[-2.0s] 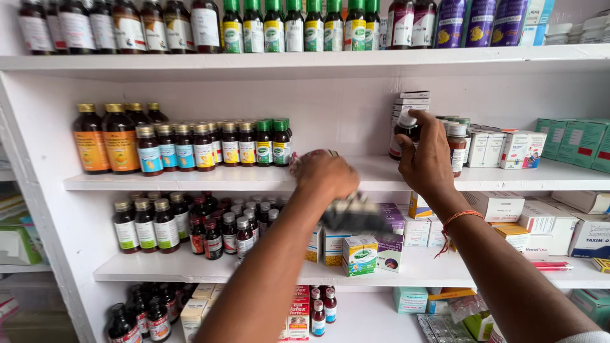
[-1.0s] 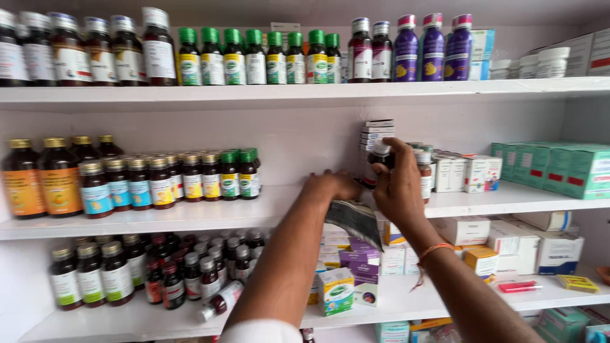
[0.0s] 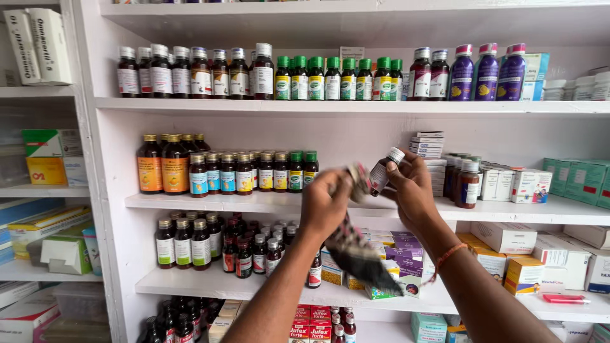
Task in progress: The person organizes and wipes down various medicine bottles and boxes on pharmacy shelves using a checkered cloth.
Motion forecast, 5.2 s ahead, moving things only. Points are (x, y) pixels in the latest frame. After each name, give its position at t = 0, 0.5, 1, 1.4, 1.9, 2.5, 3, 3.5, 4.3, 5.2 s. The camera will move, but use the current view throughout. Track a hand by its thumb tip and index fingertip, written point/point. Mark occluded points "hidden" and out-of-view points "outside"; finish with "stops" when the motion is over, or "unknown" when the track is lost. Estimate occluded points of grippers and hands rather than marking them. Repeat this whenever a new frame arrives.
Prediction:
checkered cloth: (355, 243) (333, 250) (348, 285) (293, 268) (169, 200) (141, 209) (152, 219) (174, 226) (371, 212) (360, 232)
dark syrup bottle with white cap: (384, 171) (366, 195) (340, 178) (306, 160) (187, 49) (169, 56) (172, 69) stops
left hand: (354, 179)/(356, 180) (368, 181)/(362, 182) (324, 176)/(325, 169) (289, 176)/(281, 164) (145, 115)/(125, 103) (135, 133)/(117, 123) (154, 155)/(142, 151) (152, 169)/(146, 167) (403, 191)/(391, 185) (388, 174)/(373, 189)
right hand: (390, 165)/(400, 151) (383, 172)/(389, 171) (362, 165)/(360, 161) (308, 145)/(299, 142) (159, 59)/(174, 42) (147, 68)/(162, 63) (148, 70)/(156, 75) (166, 100)/(169, 100) (423, 172)/(420, 172) (421, 145)/(435, 127)

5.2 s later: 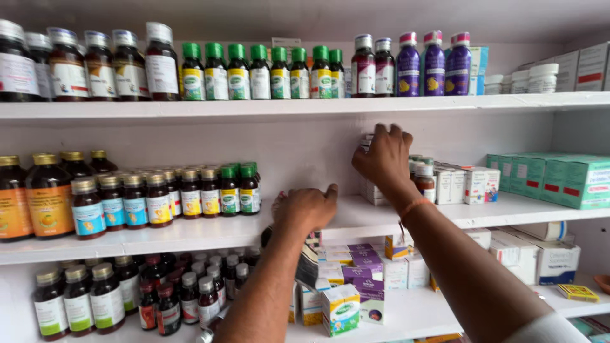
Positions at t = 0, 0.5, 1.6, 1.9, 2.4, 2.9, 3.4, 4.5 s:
checkered cloth: (307, 257) (313, 252) (298, 258) (309, 280) (306, 237) (314, 273) (300, 283) (308, 252)
flat white medicine box with red stripe: (370, 137) hidden (335, 200) (357, 204) (359, 192) (361, 179) (341, 222) (345, 195)
left hand: (333, 186)/(318, 203) (336, 182)/(322, 209) (307, 201)/(311, 197) (343, 206)/(348, 205) (310, 191)/(313, 189) (354, 237)/(361, 227) (334, 220)/(333, 217) (295, 185)/(303, 190)
right hand: (366, 149)/(379, 128) (369, 137)/(392, 125) (339, 215)/(363, 177) (341, 221)/(355, 186) (348, 208)/(366, 183) (367, 192)/(391, 164) (329, 233)/(353, 198) (363, 181)/(356, 203)

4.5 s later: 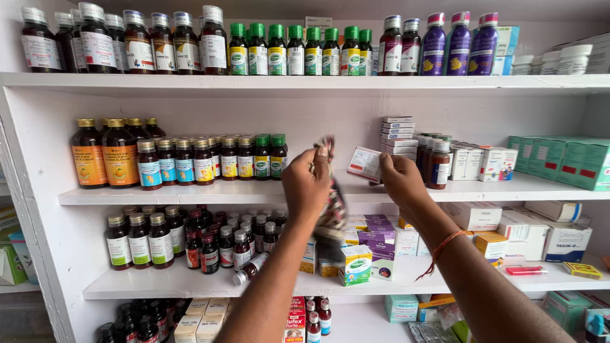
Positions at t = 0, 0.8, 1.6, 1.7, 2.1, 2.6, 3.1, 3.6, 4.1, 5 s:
checkered cloth: (331, 210) (302, 268) (321, 292) (324, 307) (275, 300) (194, 246) (190, 264) (292, 223) (338, 224) (322, 212)
flat white medicine box with red stripe: (366, 164) (351, 182) (332, 187) (332, 184) (332, 189) (248, 172) (229, 183) (234, 183) stops
flat white medicine box with red stripe: (398, 119) (398, 119) (398, 119) (398, 119) (398, 119) (398, 119) (398, 119) (398, 119) (382, 140) (347, 184)
left hand: (323, 152)/(329, 157) (308, 186)/(322, 175) (318, 187)/(314, 183) (317, 198)/(312, 180) (305, 212)/(306, 208) (175, 177)/(170, 171) (168, 182)/(165, 180) (297, 153)/(292, 148) (341, 158)/(339, 156) (298, 147)/(297, 142)
right hand: (382, 153)/(374, 173) (383, 171)/(359, 163) (348, 171)/(327, 160) (345, 174)/(325, 162) (342, 172)/(323, 171) (237, 166)/(249, 153) (218, 182)/(230, 179) (341, 139)/(346, 137) (386, 124)/(400, 128) (347, 197)/(367, 166)

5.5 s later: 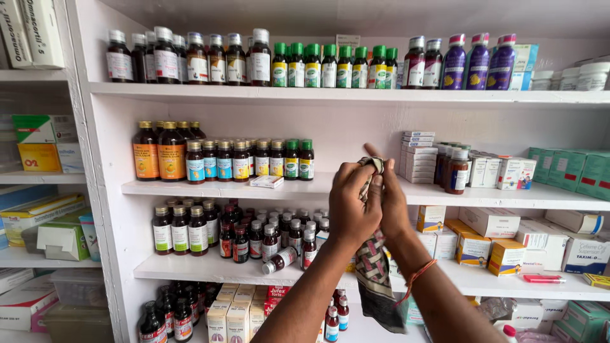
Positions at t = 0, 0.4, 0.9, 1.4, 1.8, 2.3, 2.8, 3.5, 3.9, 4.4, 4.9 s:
checkered cloth: (375, 267) (348, 258) (347, 196) (323, 254) (260, 236) (239, 245) (242, 244) (244, 244) (250, 243) (355, 228) (356, 212)
flat white medicine box with red stripe: (365, 184) (360, 186) (355, 173) (350, 193) (322, 172) (268, 162) (265, 168) stops
flat white medicine box with blue print: (420, 133) (420, 133) (420, 133) (420, 133) (420, 133) (420, 133) (420, 133) (420, 133) (420, 133) (420, 133) (410, 127)
left hand: (378, 176)/(376, 167) (350, 175)/(351, 166) (354, 208)/(361, 199) (346, 189)/(345, 176) (230, 167)/(229, 166) (212, 172)/(211, 170) (219, 173)/(220, 171) (220, 175)/(220, 172) (232, 175)/(230, 172) (362, 166)/(367, 155) (356, 168)/(354, 164)
right hand: (391, 159)/(364, 147) (373, 173)/(342, 171) (376, 170)/(350, 169) (358, 174)/(334, 167) (328, 168)/(327, 161) (271, 146)/(271, 148) (270, 159)/(267, 161) (268, 169)/(262, 164) (265, 158)/(261, 152) (408, 142)/(414, 128) (412, 133)/(427, 132)

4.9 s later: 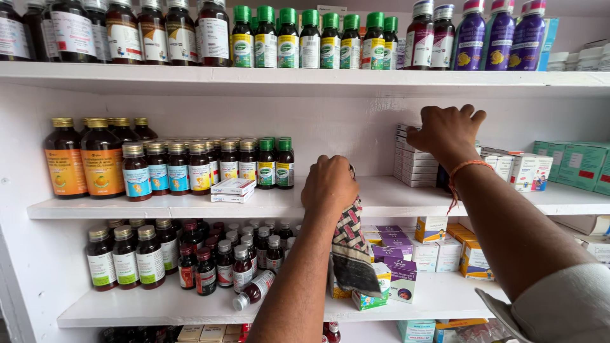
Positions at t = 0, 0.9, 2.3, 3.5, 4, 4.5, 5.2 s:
checkered cloth: (351, 238) (330, 270) (315, 257) (230, 261) (199, 247) stops
flat white medicine box with blue print: (406, 128) (387, 200) (357, 210) (322, 170) (251, 167) (237, 178) (231, 180)
left hand: (349, 183)/(345, 176) (376, 203)/(374, 202) (359, 173)/(364, 171) (207, 177)/(192, 150) (171, 189)/(161, 179) (169, 186)/(157, 180) (177, 185)/(163, 178)
right hand: (413, 135)/(430, 134) (369, 216)/(394, 165) (360, 223)/(376, 179) (331, 201)/(349, 170) (215, 174)/(243, 152) (211, 187)/(226, 175) (366, 146)/(375, 132)

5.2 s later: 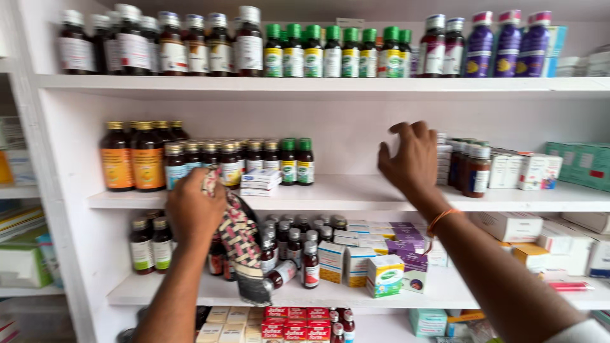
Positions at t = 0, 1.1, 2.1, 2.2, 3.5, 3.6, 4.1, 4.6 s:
checkered cloth: (240, 233) (236, 216) (351, 224) (353, 214) (311, 246) (333, 237) (347, 245) (337, 236)
flat white medicine box with blue print: hidden (381, 187) (394, 186) (398, 174) (381, 190) stops
left hand: (220, 178)/(208, 172) (235, 155)/(225, 138) (380, 179)/(374, 184) (378, 171)/(380, 170) (329, 185)/(329, 178) (352, 161)/(346, 147) (394, 203)/(398, 190) (373, 204)/(373, 192)
right hand: (384, 145)/(393, 133) (394, 181)/(405, 145) (405, 196)/(418, 162) (409, 189)/(426, 157) (403, 194)/(414, 164) (396, 203)/(408, 170) stops

